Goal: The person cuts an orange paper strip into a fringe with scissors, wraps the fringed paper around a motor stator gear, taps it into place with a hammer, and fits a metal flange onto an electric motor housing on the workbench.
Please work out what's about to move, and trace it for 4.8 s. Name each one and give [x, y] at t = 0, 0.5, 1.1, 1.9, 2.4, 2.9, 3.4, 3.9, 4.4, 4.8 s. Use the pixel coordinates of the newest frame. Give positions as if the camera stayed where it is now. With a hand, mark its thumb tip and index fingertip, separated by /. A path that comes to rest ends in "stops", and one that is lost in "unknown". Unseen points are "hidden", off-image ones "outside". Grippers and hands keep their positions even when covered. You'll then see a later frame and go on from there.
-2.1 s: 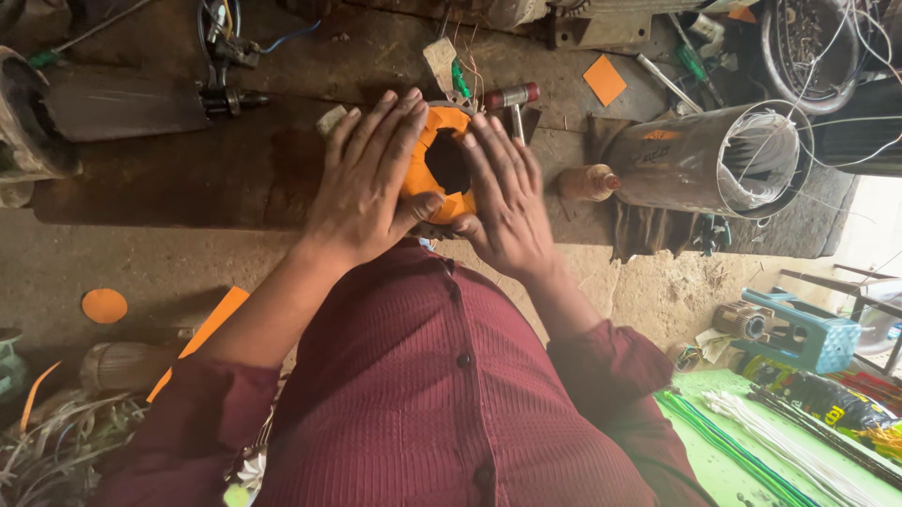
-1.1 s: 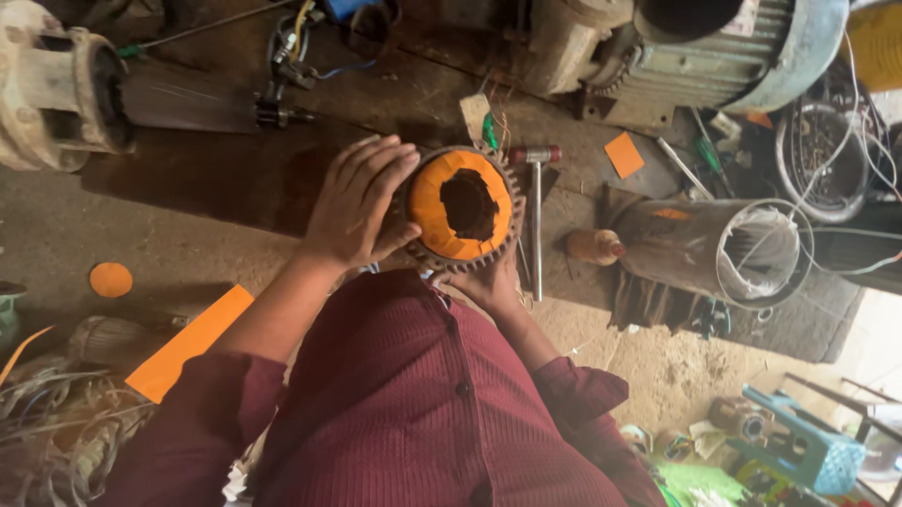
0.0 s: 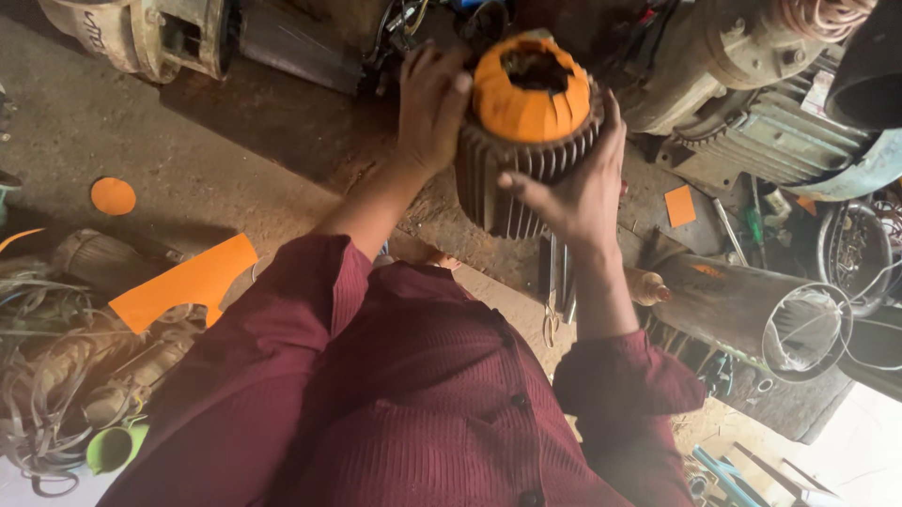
finned motor housing with orange paper collar: [527, 144] [495, 127] [482, 157] [488, 159] [488, 166] stops
metal pump flange with rotor shaft: [148, 31] [148, 31] [148, 31] [148, 31] [148, 31] [148, 31] [148, 31] outside [107, 7] [39, 24]
left hand: [477, 56]/[487, 32] [402, 85]/[405, 60] [350, 112]/[370, 94] [405, 33]/[446, 4] [439, 86]/[452, 26] [329, 79]/outside outside outside [29, 3]/outside outside
right hand: [493, 179]/[619, 85] [443, 145]/outside [434, 189]/[478, 58] [492, 107]/[507, 73] [464, 83]/[497, 73] [523, 97]/[533, 69] [261, 164]/[273, 166] outside [55, 10]/[160, 21] outside/[66, 34]

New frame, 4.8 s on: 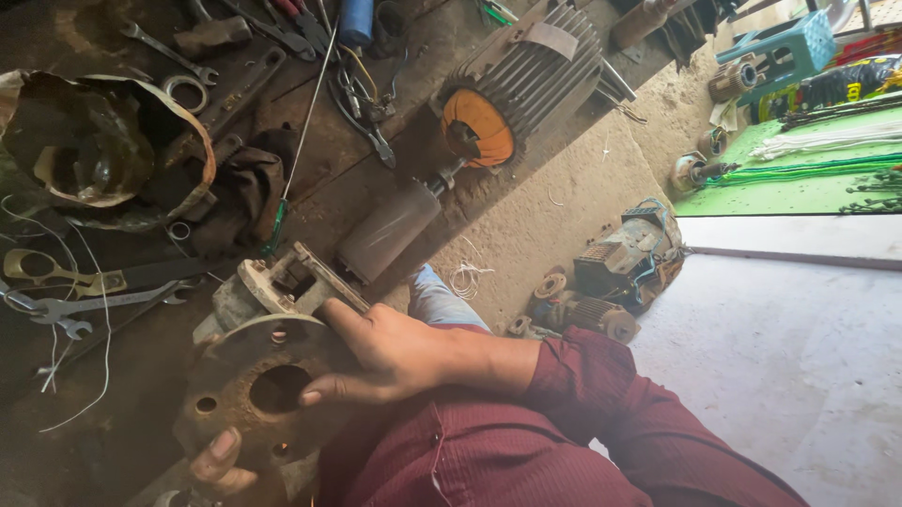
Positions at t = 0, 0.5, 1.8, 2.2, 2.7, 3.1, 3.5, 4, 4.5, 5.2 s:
finned motor housing with orange paper collar: [521, 82] [521, 82] [521, 82] [521, 82] [521, 82] [521, 82] [521, 82] [536, 70] [543, 61] [543, 61]
metal pump flange with rotor shaft: [282, 363] [327, 291] [375, 248] [368, 230] [385, 231] [413, 198] [452, 172] [421, 186] [432, 165] [432, 180]
left hand: [240, 429]/[212, 352] [284, 351]/[268, 270] [331, 309]/[314, 242] [317, 301]/[307, 237] [342, 284]/[354, 230] [380, 247]/[368, 186] [428, 213]/[402, 154] [396, 213]/[346, 188] [397, 189]/[379, 154] [412, 212]/[389, 189]
right hand: [320, 402]/[332, 332] [351, 322]/[355, 263] [402, 264]/[396, 204] [384, 232]/[392, 154] [424, 240]/[418, 187] [451, 212]/[443, 158] [635, 47]/[609, 41] [575, 27]/outside [500, 176]/[499, 184] [517, 136]/[524, 123]

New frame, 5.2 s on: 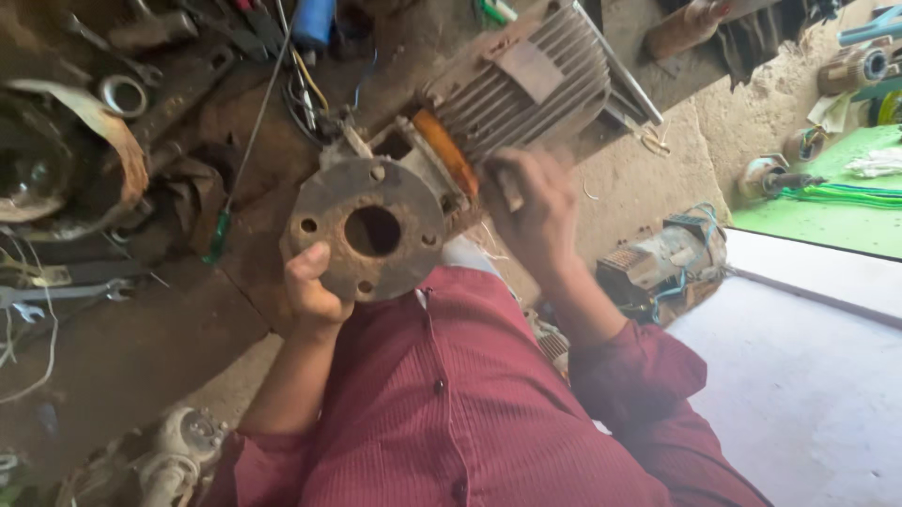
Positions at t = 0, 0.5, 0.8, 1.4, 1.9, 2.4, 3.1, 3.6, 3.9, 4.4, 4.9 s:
left hand: [347, 248]/[324, 220] [342, 248]/[335, 208] [364, 263]/[329, 242] [371, 276]/[314, 252] [363, 264]/[319, 257] [374, 267]/[320, 253] [364, 263]/[320, 259] [342, 262]/[323, 228] [339, 264]/[326, 227] [348, 265]/[334, 187] [343, 258]/[330, 182]
right hand: [483, 172]/[491, 159] [470, 176]/[488, 127] [471, 176]/[487, 127] [484, 202]/[504, 173] [480, 187]/[492, 152] [474, 187]/[495, 150] [479, 188]/[497, 150] [470, 178]/[499, 144] [481, 181]/[500, 128] [469, 176]/[485, 122] [519, 139]/[541, 74]

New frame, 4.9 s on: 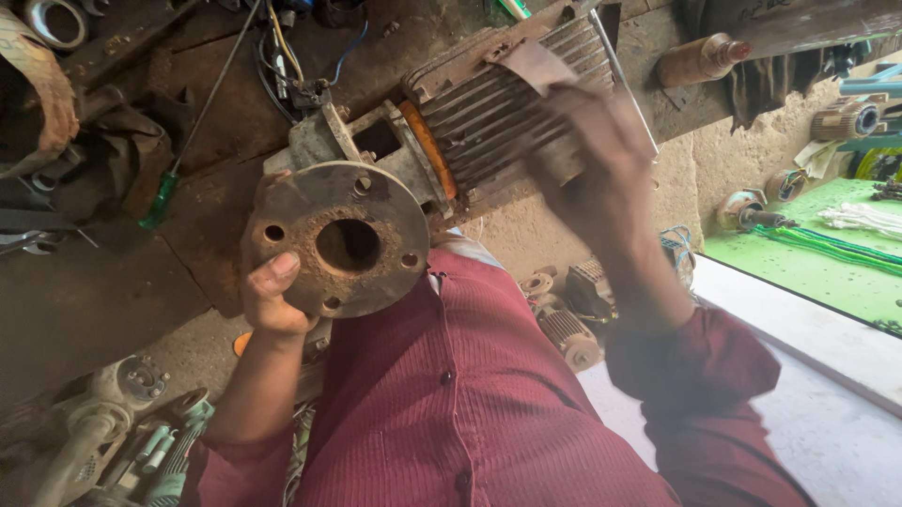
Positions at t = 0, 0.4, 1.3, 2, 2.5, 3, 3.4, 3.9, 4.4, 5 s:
metal pump flange with rotor shaft: [348, 214] [362, 218] [360, 216] [363, 213] [364, 215] [364, 230] stops
long green-handled screwdriver: [209, 101] [209, 101] [209, 101] [209, 101] [209, 101] [209, 101] [225, 75] [344, 270] [493, 231] [486, 212]
left hand: [293, 260]/[291, 169] [314, 274]/[303, 181] [299, 255]/[295, 199] [308, 241]/[302, 190] [306, 245]/[304, 186] [211, 150]/[201, 111] [213, 94]/[186, 84] [416, 358]/[425, 349] [566, 271]/[545, 249] [572, 237]/[538, 234]
right hand: [506, 158]/[541, 93] [514, 110]/[508, 49] [515, 191]/[550, 145] [454, 233]/[463, 188] [470, 235]/[473, 206] [487, 237]/[490, 215] [491, 253]/[497, 231] [474, 374]/[468, 318] [534, 305]/[524, 263] [527, 289]/[520, 252]

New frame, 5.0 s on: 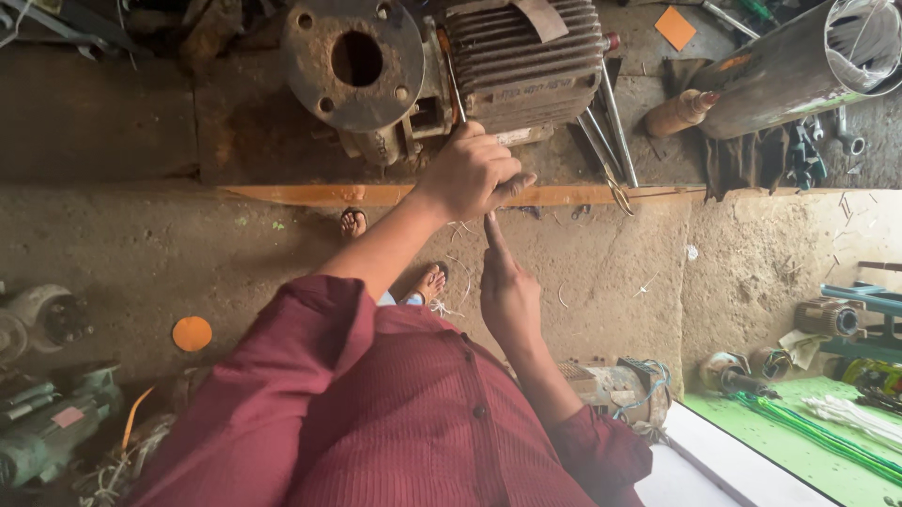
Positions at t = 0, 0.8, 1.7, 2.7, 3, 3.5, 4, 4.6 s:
metal pump flange with rotor shaft: [366, 73] [366, 73] [366, 73] [366, 73] [366, 73] [366, 73] [348, 93] [349, 91]
long green-handled screwdriver: [472, 155] [479, 179] [487, 182] [489, 183] [487, 180] [489, 205] [492, 202] [456, 173]
left hand: [540, 180]/[511, 181] [546, 200]/[520, 201] [541, 217]/[518, 212] [544, 205]/[521, 211] [541, 200]/[523, 204] [361, 89]/[322, 63] [323, 47]/[283, 12] [332, 28]/outside
right hand: [489, 261]/[492, 217] [500, 265]/[499, 230] [513, 274]/[508, 245] [523, 290]/[517, 246] [528, 290]/[514, 240] [528, 309]/[519, 257] [536, 289]/[522, 245] [459, 188]/[454, 200]

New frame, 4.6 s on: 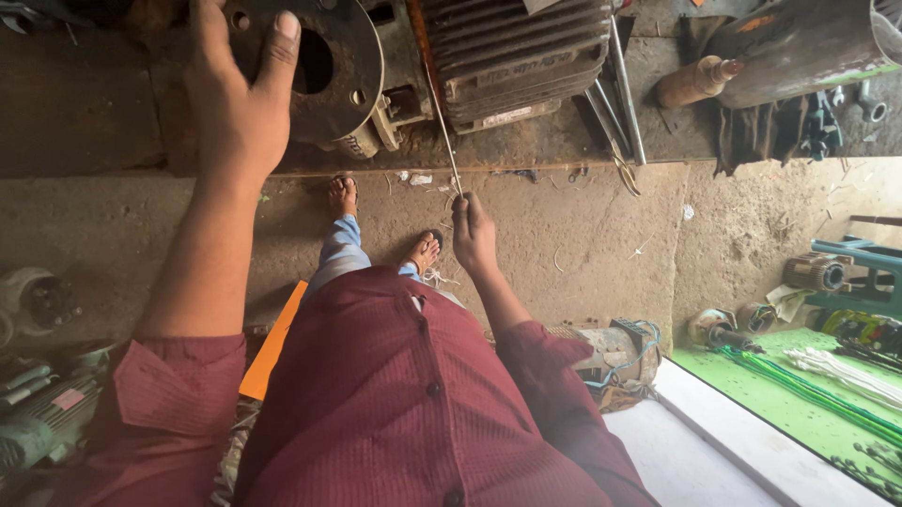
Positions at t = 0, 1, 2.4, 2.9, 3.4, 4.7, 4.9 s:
finned motor housing with orange paper collar: [516, 48] [516, 48] [509, 28] [522, 42] [510, 16] [520, 8] [523, 9]
metal pump flange with rotor shaft: [324, 76] [286, 35] [319, 38] [325, 47] [348, 85] outside outside
long green-handled screwdriver: [450, 152] [292, 88] [222, 19] stops
left hand: [298, 2]/outside [318, 162]/[340, 118] outside outside [240, 31]/[249, 26] [318, 10]/[327, 72] [321, 35]/[314, 84]
right hand: [453, 172]/[448, 183] [375, 187]/[369, 151] outside outside [413, 138]/[430, 76] [531, 37]/outside [533, 45]/outside

